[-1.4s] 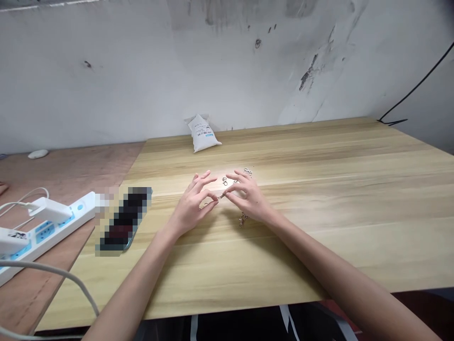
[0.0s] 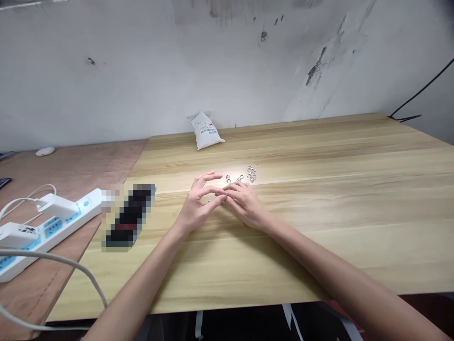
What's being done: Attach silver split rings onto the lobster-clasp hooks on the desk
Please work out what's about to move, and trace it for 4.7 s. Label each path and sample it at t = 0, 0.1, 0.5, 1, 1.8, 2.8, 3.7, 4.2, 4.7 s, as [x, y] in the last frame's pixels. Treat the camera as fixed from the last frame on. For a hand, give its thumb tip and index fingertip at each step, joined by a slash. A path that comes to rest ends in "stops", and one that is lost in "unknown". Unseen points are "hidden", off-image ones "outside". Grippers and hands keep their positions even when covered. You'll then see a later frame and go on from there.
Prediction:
left hand: [224, 197]/[226, 197] [224, 197]/[226, 197] [224, 197]/[226, 199] [224, 194]/[221, 188] [222, 194]/[223, 192] [222, 197]/[223, 198] [224, 197]/[223, 198] [225, 197]/[223, 201] [222, 196]/[218, 196]
right hand: [224, 197]/[214, 197] [224, 198]/[215, 198] [220, 203]/[212, 203] [222, 199]/[217, 200] [225, 193]/[221, 199] [227, 194]/[227, 200] [220, 197]/[220, 203] [223, 193]/[220, 202] [224, 198]/[215, 199]

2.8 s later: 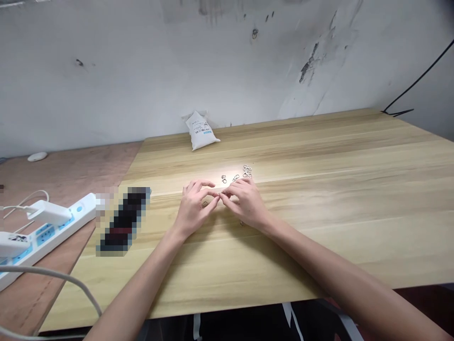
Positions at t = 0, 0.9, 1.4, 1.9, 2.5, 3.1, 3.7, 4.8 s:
right hand: [222, 193]/[222, 200] [215, 197]/[215, 202] [218, 193]/[215, 202] [218, 198]/[210, 199] [221, 197]/[215, 199] [224, 198]/[221, 201] [223, 199]/[219, 203] [225, 195]/[225, 197]

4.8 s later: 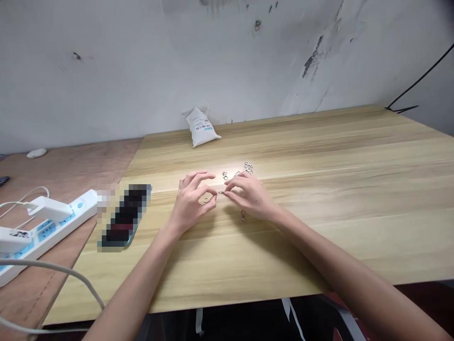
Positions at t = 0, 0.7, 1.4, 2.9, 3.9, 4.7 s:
silver lobster-clasp hook: [221, 192] [221, 195] [220, 195] [239, 200] hidden hidden
silver lobster-clasp hook: hidden hidden hidden [235, 187] [238, 189] [220, 195]
right hand: [226, 193]/[226, 195] [224, 193]/[220, 195] [224, 194]/[223, 196] [247, 200]/[246, 204] [244, 189]/[248, 196] [223, 197]/[222, 200]

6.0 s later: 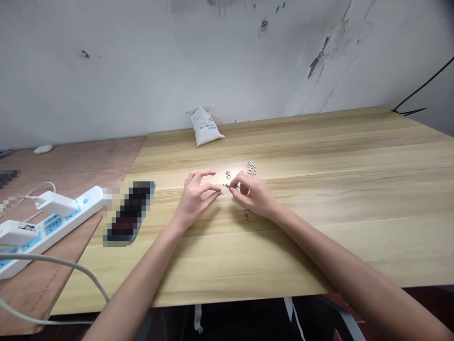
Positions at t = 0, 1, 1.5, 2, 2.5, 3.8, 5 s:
right hand: [232, 189]/[233, 191] [229, 188]/[228, 190] [230, 188]/[229, 190] [229, 188]/[229, 190] [229, 189]/[228, 192] [227, 192]/[227, 194] [227, 199]/[227, 202]

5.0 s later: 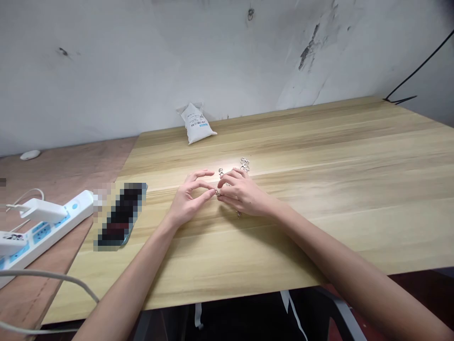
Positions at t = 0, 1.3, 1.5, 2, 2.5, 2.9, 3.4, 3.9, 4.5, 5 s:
silver lobster-clasp hook: [217, 192] [238, 207] [235, 207] hidden hidden hidden hidden hidden hidden hidden
silver lobster-clasp hook: [239, 214] [239, 214] [235, 213] [231, 215] [230, 209] [220, 190] [217, 186] stops
left hand: [215, 191]/[216, 193] [200, 204]/[198, 206] [199, 203]/[196, 206] [206, 202]/[206, 204] [212, 194]/[211, 193] [212, 191]/[211, 192] stops
right hand: [219, 197]/[220, 200] [244, 209]/[241, 208] [242, 206]/[241, 209] [245, 215]/[245, 220] [240, 214]/[242, 216] [222, 192]/[220, 192] [224, 186]/[221, 187] stops

